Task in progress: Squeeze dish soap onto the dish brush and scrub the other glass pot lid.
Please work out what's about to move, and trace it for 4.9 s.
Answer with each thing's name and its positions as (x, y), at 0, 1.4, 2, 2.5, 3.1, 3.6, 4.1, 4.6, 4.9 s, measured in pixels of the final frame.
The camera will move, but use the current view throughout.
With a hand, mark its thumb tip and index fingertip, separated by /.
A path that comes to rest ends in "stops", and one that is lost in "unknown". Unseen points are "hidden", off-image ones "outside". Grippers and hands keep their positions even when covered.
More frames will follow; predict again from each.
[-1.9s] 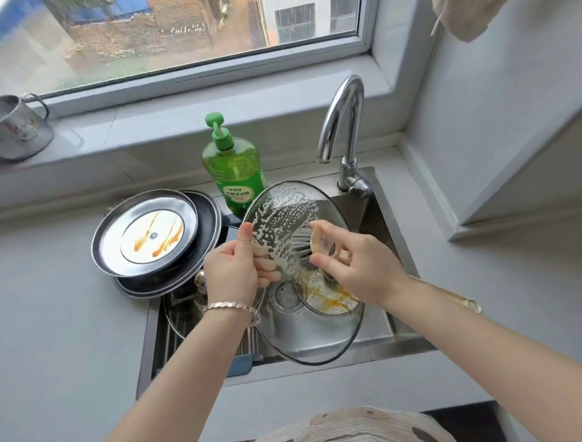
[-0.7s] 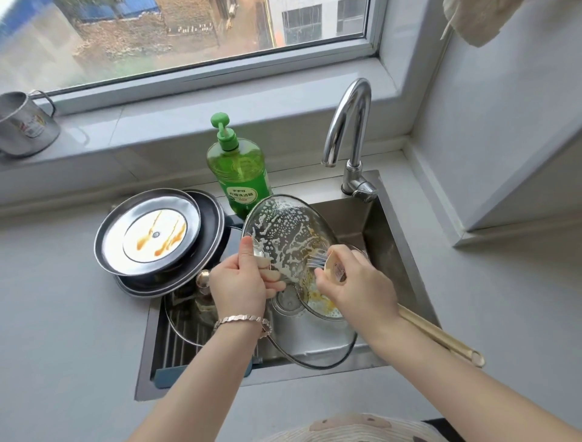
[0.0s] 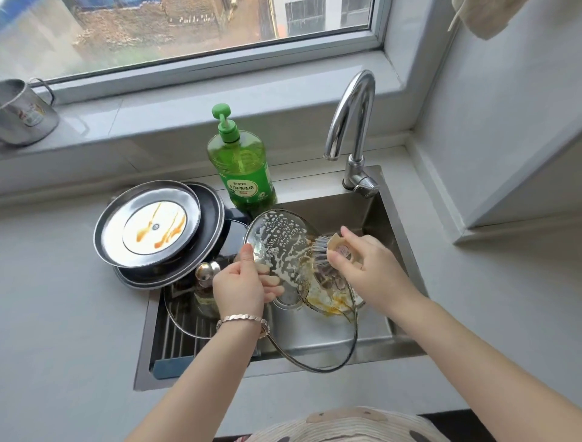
glass pot lid with ring knob: (300, 290) (296, 264) (274, 264) (273, 259) (269, 261) (295, 252) (288, 235) (280, 256) (279, 262)
long-handled dish brush: (344, 251) (359, 290) (369, 311) (356, 278) (355, 282) (372, 301) (339, 306) (314, 267) (322, 264)
left hand: (248, 242)/(269, 268) (234, 239)/(243, 274) (206, 227)/(215, 266) (204, 220)/(213, 262) (194, 225)/(208, 257) (215, 223)/(239, 233) (217, 254)/(258, 239) (211, 253)/(257, 254) (214, 252)/(261, 259)
right hand: (329, 248)/(339, 220) (262, 295)/(259, 269) (292, 310)/(286, 288) (319, 264)/(316, 256) (348, 271)/(347, 272) (375, 246)/(355, 242) (323, 264)/(316, 262) (291, 275)/(299, 228) (310, 258)/(310, 229)

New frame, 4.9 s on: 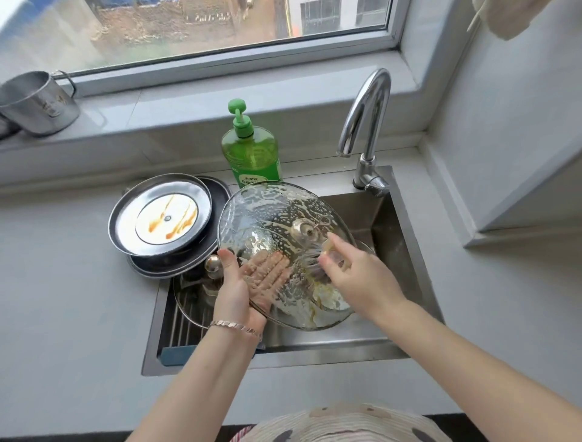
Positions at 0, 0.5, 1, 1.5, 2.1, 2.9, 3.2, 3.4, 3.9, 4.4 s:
glass pot lid with ring knob: (288, 255) (287, 253) (279, 251) (292, 265) (279, 250) (300, 263) (306, 272) (308, 275) (314, 286) (311, 258)
long-handled dish brush: (331, 259) (343, 255) (373, 319) (366, 316) (389, 307) (371, 237) (368, 236) (378, 234) (349, 226) (423, 286)
left hand: (226, 243)/(271, 252) (221, 243)/(266, 249) (214, 246)/(256, 249) (222, 259)/(269, 262) (200, 252)/(249, 253) (218, 245)/(266, 262) (228, 245)/(272, 266) (229, 245)/(271, 267) (245, 244)/(281, 270) (289, 227)/(298, 245)
right hand: (319, 253)/(320, 225) (334, 251)/(331, 228) (310, 298)/(304, 262) (276, 310)/(266, 267) (327, 288)/(317, 260) (362, 231)/(355, 220) (359, 231)/(352, 225) (371, 219)/(366, 212) (330, 220)/(324, 211) (378, 214)/(376, 233)

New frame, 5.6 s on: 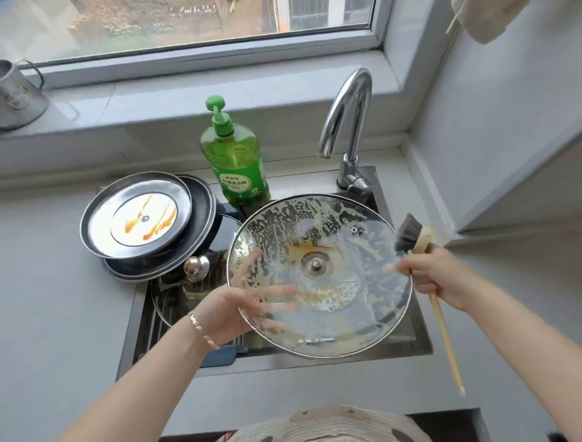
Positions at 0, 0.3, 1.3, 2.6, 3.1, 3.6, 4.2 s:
glass pot lid with ring knob: (319, 275) (307, 278) (308, 281) (320, 288) (324, 291) (326, 289) (313, 278)
long-handled dish brush: (433, 296) (418, 295) (388, 294) (315, 233) (294, 241) (314, 216) (361, 269)
left hand: (262, 312)/(271, 245) (265, 319)/(271, 240) (277, 324)/(271, 240) (275, 322)/(278, 243) (282, 321)/(293, 247) (276, 321)/(292, 241) (272, 320)/(278, 241)
right hand: (392, 263)/(401, 259) (343, 264)/(333, 245) (302, 270)/(304, 234) (308, 235)/(309, 205) (281, 241)/(277, 209) (301, 217)/(301, 190) (300, 255)/(299, 223)

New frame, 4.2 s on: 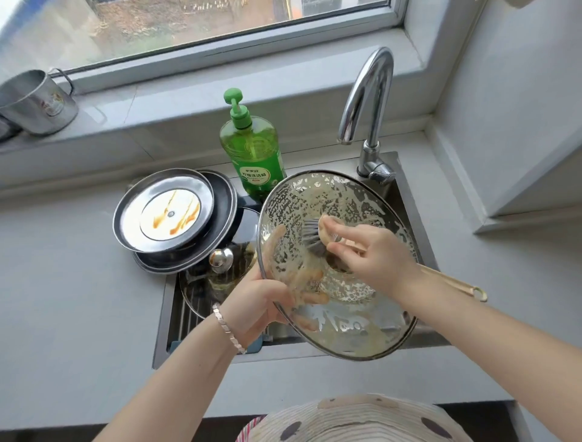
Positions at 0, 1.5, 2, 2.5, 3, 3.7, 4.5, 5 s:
glass pot lid with ring knob: (337, 266) (313, 252) (304, 253) (303, 243) (317, 260) (332, 270) (331, 274) (346, 278)
long-handled dish brush: (387, 257) (387, 288) (434, 281) (416, 296) (448, 271) (427, 253) (434, 230) (374, 232)
left hand: (298, 308)/(301, 230) (259, 246)/(278, 240) (257, 250)/(260, 229) (259, 248)/(257, 221) (276, 299)/(276, 232) (280, 305)/(290, 239) (278, 304)/(289, 237) (285, 304)/(304, 245)
right hand: (323, 244)/(321, 212) (316, 293)/(299, 264) (355, 271)/(343, 246) (347, 310)/(326, 282) (371, 252)/(360, 232) (361, 240)/(352, 214) (366, 221)/(353, 200) (313, 239)/(300, 209)

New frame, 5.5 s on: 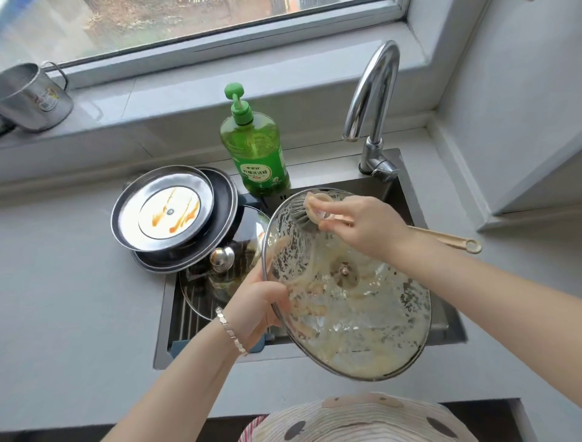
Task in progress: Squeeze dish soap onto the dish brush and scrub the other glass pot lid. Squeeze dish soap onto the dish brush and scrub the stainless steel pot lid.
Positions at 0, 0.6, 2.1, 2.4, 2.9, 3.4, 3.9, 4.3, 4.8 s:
glass pot lid with ring knob: (346, 283) (319, 249) (356, 289) (351, 293) (345, 293) stops
long-handled dish brush: (382, 226) (389, 270) (408, 274) (400, 272) (356, 221) (295, 188) (277, 184) (277, 184) (284, 186)
left hand: (288, 308)/(303, 244) (303, 265)/(300, 250) (292, 249)/(302, 246) (299, 245)/(309, 240) (281, 202)/(288, 190) (229, 63)/(235, 67) (242, 87)/(247, 103) (251, 86)/(255, 105) (243, 75)/(248, 80)
right hand: (317, 220)/(306, 190) (363, 308)/(365, 272) (389, 252)/(397, 256) (367, 269)/(393, 258) (350, 227)/(356, 223) (275, 135)/(265, 153) (252, 131)/(243, 149) (252, 130)/(244, 148) (258, 136)/(250, 156)

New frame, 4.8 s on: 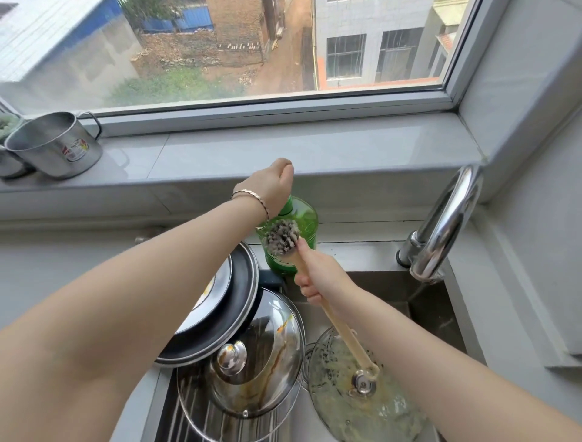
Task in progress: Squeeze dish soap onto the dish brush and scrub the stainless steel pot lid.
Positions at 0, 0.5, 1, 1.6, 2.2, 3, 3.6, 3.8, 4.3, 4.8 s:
long-handled dish brush: (321, 299) (324, 351) (333, 363) (388, 334) (405, 367) (422, 365) (427, 402) outside (431, 394) (394, 411)
small stainless steel pot lid: (209, 293) (168, 290) (161, 292) (223, 357) (360, 402) outside outside outside outside outside
left hand: (287, 164)/(290, 166) (197, 321)/(180, 327) (190, 312)/(195, 314) (219, 406)/(216, 366) (297, 402)/(307, 342) (338, 438)/(333, 350) outside/(337, 382) outside/(342, 381) outside/(364, 412) outside/(361, 411)
right hand: (296, 234)/(284, 255) (326, 340)/(343, 377) (336, 353)/(348, 395) (395, 339)/(382, 310) (405, 372)/(389, 353) (423, 379)/(410, 347) (430, 419)/(413, 389) outside/(375, 438) (426, 400)/(412, 375) (398, 426)/(377, 396)

